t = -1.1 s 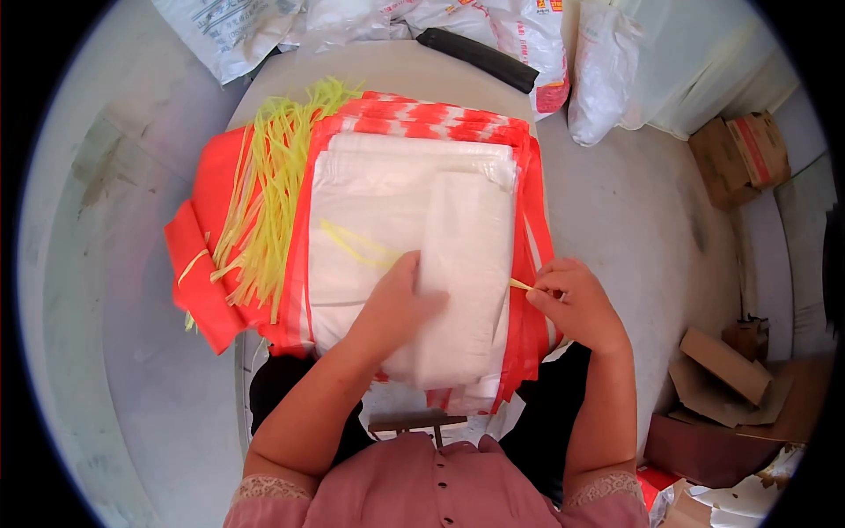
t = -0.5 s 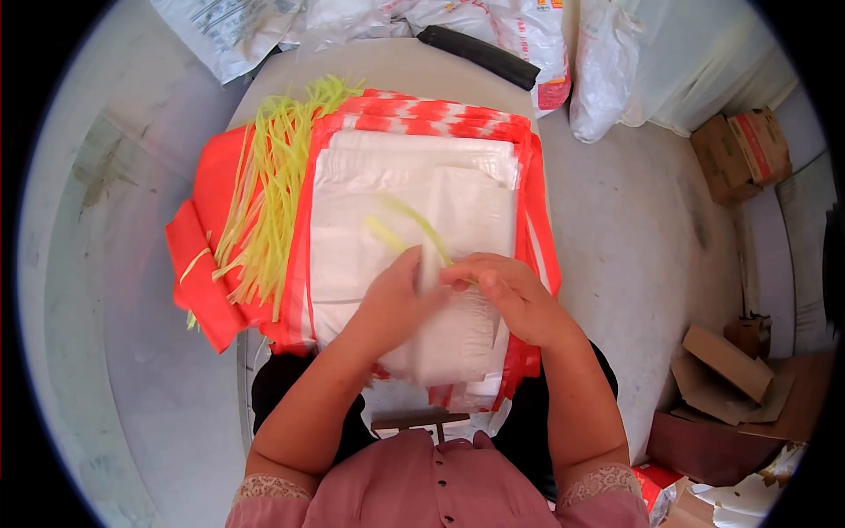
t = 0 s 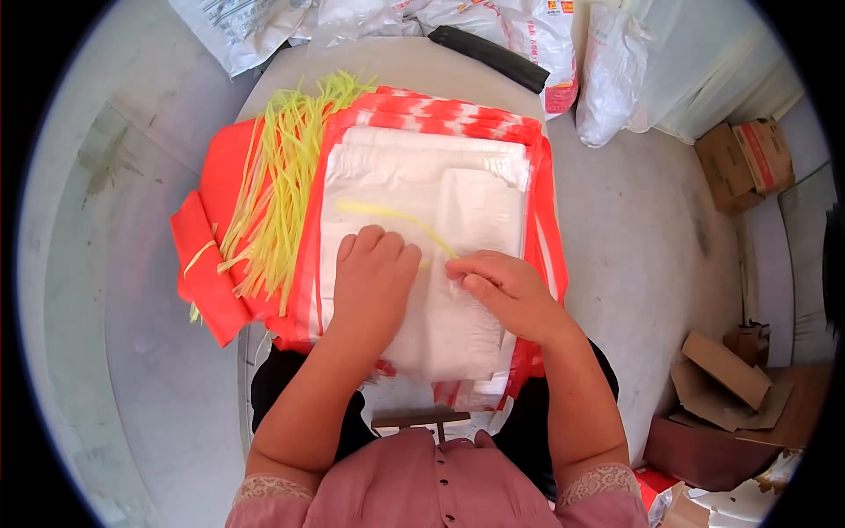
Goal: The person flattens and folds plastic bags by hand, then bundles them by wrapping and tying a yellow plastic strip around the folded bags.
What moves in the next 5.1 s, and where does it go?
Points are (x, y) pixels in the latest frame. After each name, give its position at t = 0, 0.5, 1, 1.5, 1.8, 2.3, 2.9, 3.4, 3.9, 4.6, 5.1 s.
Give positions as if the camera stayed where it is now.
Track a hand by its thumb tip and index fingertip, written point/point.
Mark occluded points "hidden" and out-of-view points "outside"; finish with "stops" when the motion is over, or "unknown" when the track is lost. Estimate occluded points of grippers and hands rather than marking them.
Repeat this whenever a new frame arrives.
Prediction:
yellow plastic strip: (444, 247) (443, 249) (455, 276) (448, 263) (444, 255) (460, 242) (457, 263) (451, 263) (457, 272) (453, 272) (445, 273)
left hand: (408, 267)/(409, 256) (419, 288)/(421, 278) (440, 282)/(448, 265) (428, 273)/(431, 260) (420, 263)/(425, 249) (405, 271)/(415, 253) (446, 276)/(451, 243) (436, 270)/(433, 262) (440, 272)/(440, 268) (420, 271)/(414, 269) (420, 269)/(411, 271)
right hand: (467, 281)/(452, 269) (458, 284)/(448, 265) (449, 284)/(442, 274) (452, 273)/(447, 264) (472, 267)/(470, 258) (480, 266)/(478, 254) (445, 277)/(442, 269) (462, 270)/(458, 254) (473, 276)/(460, 262) (486, 281)/(484, 272) (453, 284)/(465, 287)

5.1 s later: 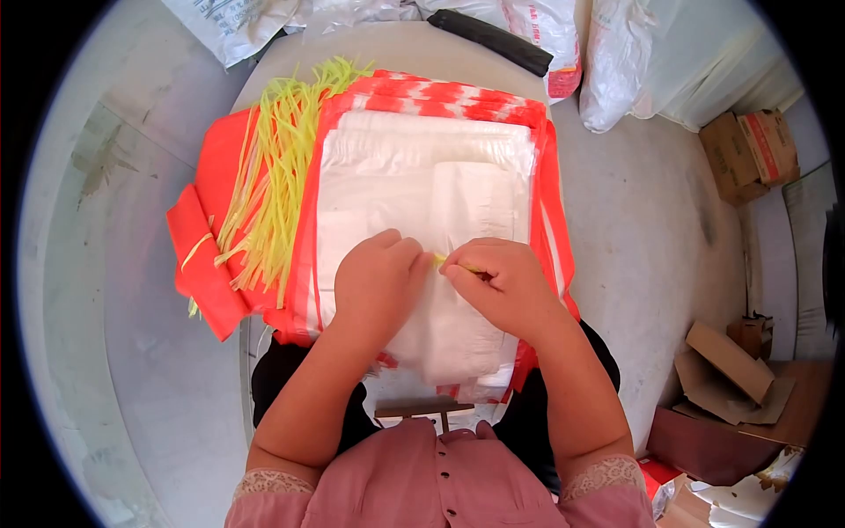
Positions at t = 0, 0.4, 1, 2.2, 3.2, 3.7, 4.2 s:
folded white plastic bags: (470, 271) (468, 270) (464, 270) (460, 271) (432, 276) (441, 275) (459, 257)
yellow plastic strip: (446, 261) (439, 259) (453, 250) (438, 255) (432, 254) (439, 256) (458, 237)
left hand: (420, 257)/(411, 260) (431, 280)/(426, 276) (433, 266)/(432, 255) (423, 252)/(424, 255) (388, 279)/(432, 277) (426, 298)/(440, 284) (451, 335)/(447, 285)
right hand: (455, 274)/(468, 277) (446, 273)/(453, 265) (445, 266)/(450, 260) (453, 268)/(449, 257) (497, 289)/(496, 220) (480, 262)/(490, 222) (495, 242)/(503, 201)

